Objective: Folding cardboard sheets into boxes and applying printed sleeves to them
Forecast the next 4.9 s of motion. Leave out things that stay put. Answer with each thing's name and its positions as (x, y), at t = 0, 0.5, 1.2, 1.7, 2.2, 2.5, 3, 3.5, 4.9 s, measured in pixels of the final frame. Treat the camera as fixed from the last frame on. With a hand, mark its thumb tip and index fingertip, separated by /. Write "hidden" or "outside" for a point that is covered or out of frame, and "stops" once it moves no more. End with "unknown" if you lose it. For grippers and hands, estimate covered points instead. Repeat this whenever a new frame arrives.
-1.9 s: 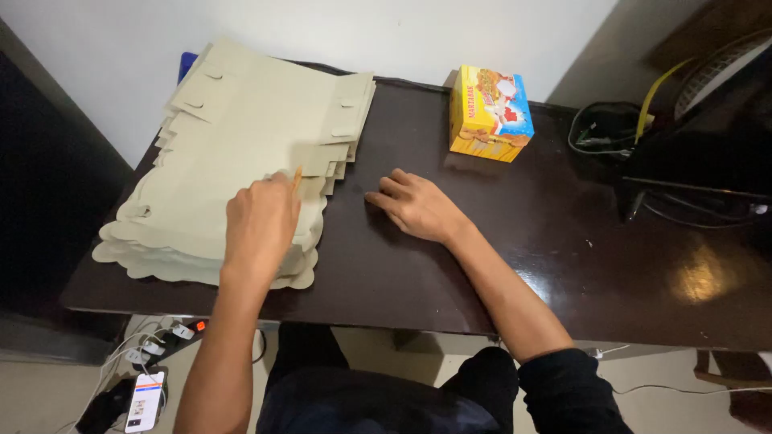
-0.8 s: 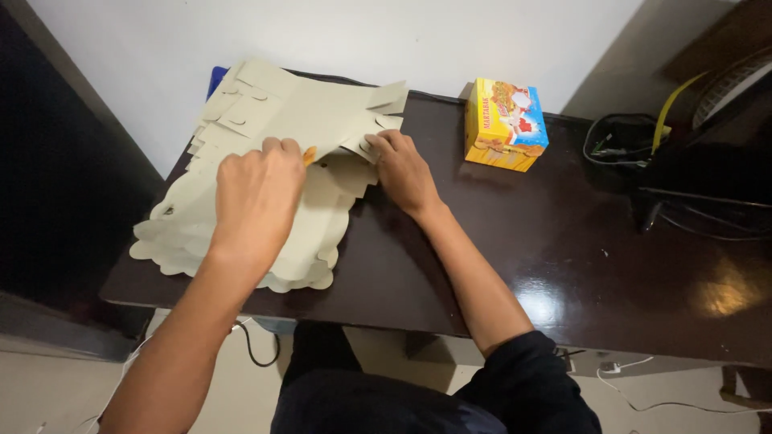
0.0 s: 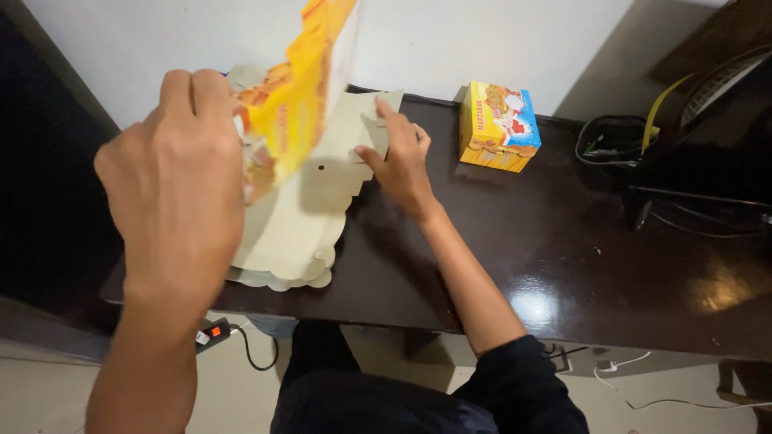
die-cut cardboard box blank: (280, 108) (492, 171) (508, 265) (470, 261) (480, 246) (482, 243) (483, 245) stops
left hand: (186, 134)/(205, 119) (495, 233)/(459, 253) (414, 325)/(415, 318) (387, 289)/(383, 294) (415, 307)/(420, 288) (402, 291)/(407, 280) (405, 284)/(399, 284) (400, 277)/(396, 276) (452, 296)/(448, 310)
right hand: (357, 145)/(377, 103) (499, 164)/(482, 155) (631, 268)/(626, 280) (651, 286)/(657, 269) (448, 322)/(443, 290) (452, 297)/(454, 301) (455, 284)/(453, 282) (450, 287)/(446, 273) (509, 306)/(501, 306)

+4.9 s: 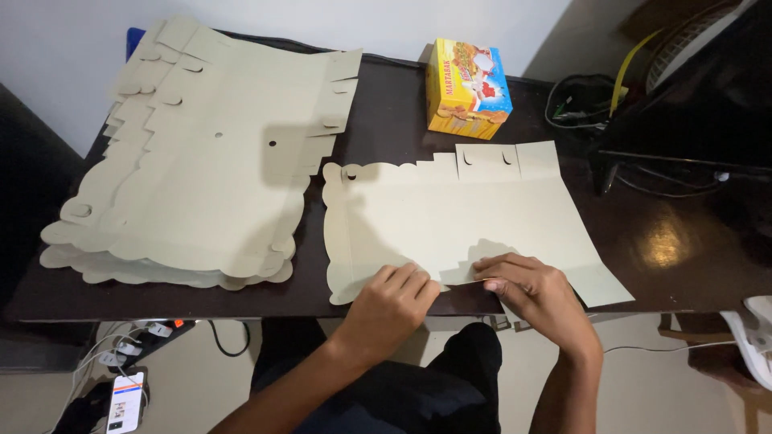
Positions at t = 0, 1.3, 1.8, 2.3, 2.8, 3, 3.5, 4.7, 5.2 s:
die-cut cardboard box blank: (458, 227) (459, 224) (459, 225) (457, 225) (454, 230) (451, 231) (452, 231) (491, 267) (492, 232)
left hand: (427, 278)/(423, 293) (446, 280)/(454, 253) (426, 274)/(450, 252) (444, 279)/(449, 259) (432, 288)/(435, 298) (426, 292)/(430, 302) (424, 289)/(429, 304) (459, 313)/(460, 314) (404, 225)/(419, 238)
right hand: (486, 285)/(478, 284) (465, 266)/(470, 232) (512, 259)/(503, 235) (516, 338)/(514, 264) (545, 302)/(522, 282) (537, 305)/(527, 289) (530, 276)/(536, 276) (619, 308)/(616, 273) (602, 314)/(620, 299)

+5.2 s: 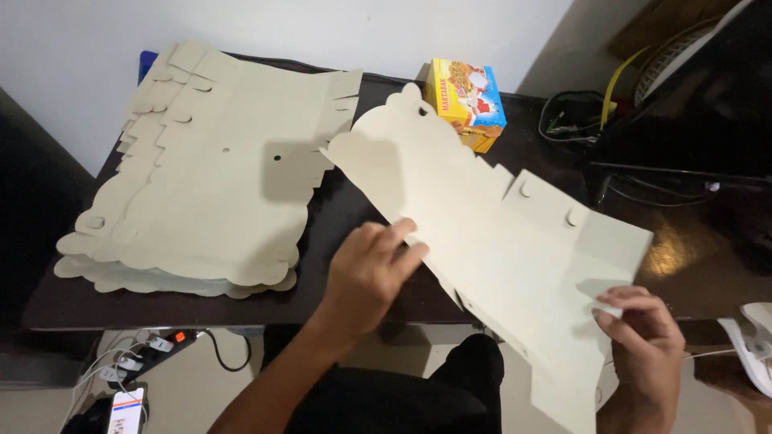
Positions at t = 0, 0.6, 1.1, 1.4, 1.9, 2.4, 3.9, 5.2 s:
die-cut cardboard box blank: (489, 241) (438, 258) (438, 253) (428, 236) (411, 219) (406, 216) (406, 213) (402, 243)
yellow and blue martabak box: (467, 102) (467, 102) (485, 110) (487, 111) (486, 110) (493, 112) stops
left hand: (404, 234)/(419, 247) (337, 237)/(364, 174) (362, 224)/(379, 185) (344, 230)/(368, 186) (398, 302)/(385, 250) (377, 351)/(380, 309) (430, 293)/(427, 251) (473, 356)/(443, 360)
right hand: (598, 321)/(615, 306) (514, 401)/(510, 379) (512, 417)/(504, 379) (483, 388)/(473, 355) (456, 368)/(444, 333) (464, 355)/(460, 336) (458, 281)/(449, 258) (499, 375)/(465, 309)

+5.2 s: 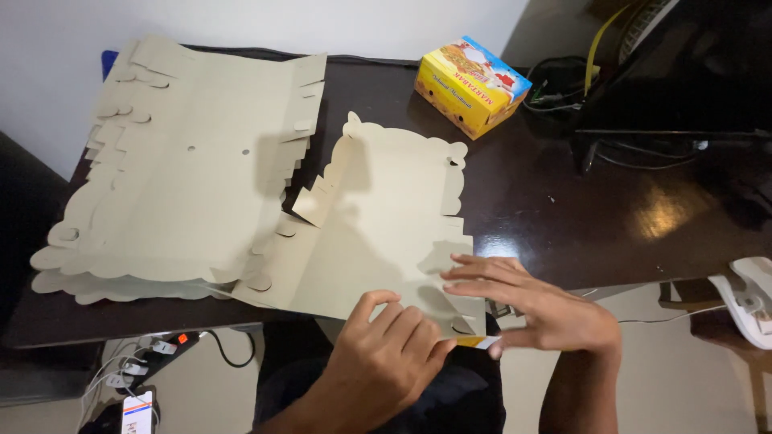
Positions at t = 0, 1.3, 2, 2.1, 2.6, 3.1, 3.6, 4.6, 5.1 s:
die-cut cardboard box blank: (380, 229) (394, 230) (413, 234) (412, 234) (404, 225) (402, 220) (400, 219) (397, 220) (393, 217)
left hand: (456, 337)/(428, 344) (471, 328)/(452, 339) (469, 306)/(455, 332) (463, 292)/(455, 318) (459, 288)/(467, 299) (461, 279)/(482, 260) (455, 313)/(478, 288) (443, 321)/(482, 267) (431, 315)/(465, 276)
right hand: (487, 352)/(450, 290) (473, 291)/(460, 283) (489, 307)/(477, 299) (486, 311)/(478, 299) (487, 298)/(487, 294) (480, 299)/(484, 282) (477, 301)/(475, 291) (468, 297)/(468, 280) (461, 299)/(463, 281)

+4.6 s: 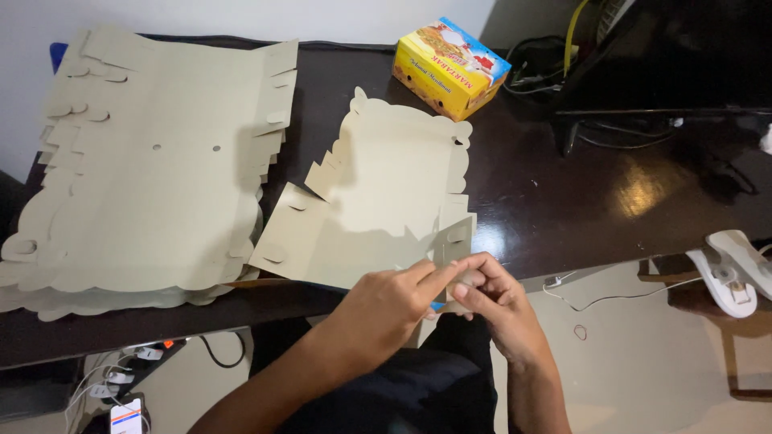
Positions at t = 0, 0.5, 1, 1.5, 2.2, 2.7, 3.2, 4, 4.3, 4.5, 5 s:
die-cut cardboard box blank: (381, 213) (377, 210) (376, 211) (373, 215) (362, 220) (360, 217) (359, 217) (357, 214) (362, 213) stops
left hand: (432, 314)/(469, 258) (420, 308)/(453, 267) (422, 310)/(447, 269) (432, 284)/(440, 285) (432, 291)/(443, 285) (428, 282)/(447, 283) (426, 287)/(444, 284) (417, 276)/(435, 262) (414, 278)/(433, 259) (413, 284)/(436, 258) (407, 279)/(426, 254)
right hand: (456, 288)/(456, 271) (449, 290)/(451, 272) (450, 285)/(461, 270) (452, 286)/(457, 267) (450, 290)/(450, 256) (449, 284)/(457, 255) (446, 288)/(453, 255) (447, 289)/(447, 290) (447, 294)/(446, 300) (443, 295)/(433, 288) (437, 284)/(440, 295)

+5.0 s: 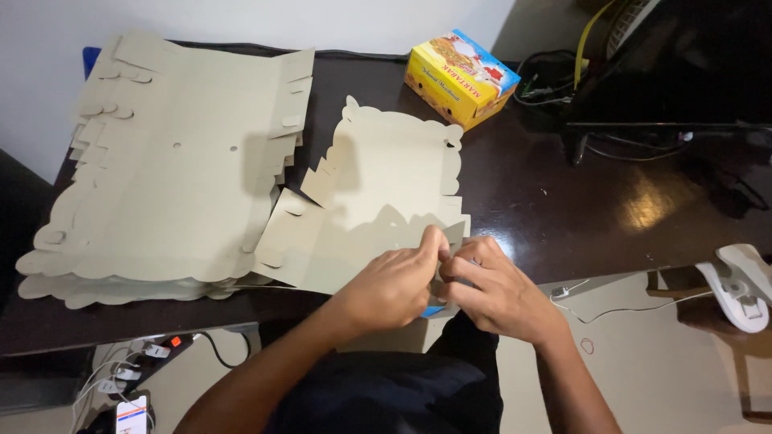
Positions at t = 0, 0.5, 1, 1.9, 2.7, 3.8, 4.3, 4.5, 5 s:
die-cut cardboard box blank: (380, 216) (371, 215) (383, 217) (407, 258) (413, 226) (422, 208) (421, 206) (418, 204) (414, 200)
left hand: (417, 282)/(436, 258) (407, 277)/(426, 259) (448, 338)/(427, 299) (455, 408)/(446, 398) (403, 295)/(400, 283) (422, 290)/(417, 267) (418, 272)/(416, 268) (404, 268)/(412, 269) (388, 280)/(408, 270)
right hand: (447, 287)/(449, 298) (451, 287)/(441, 287) (456, 277)/(451, 277) (525, 262)/(488, 218) (461, 303)/(443, 288) (424, 271)/(436, 286) (466, 325)/(433, 288) (428, 308)/(422, 296) (430, 309)/(424, 298)

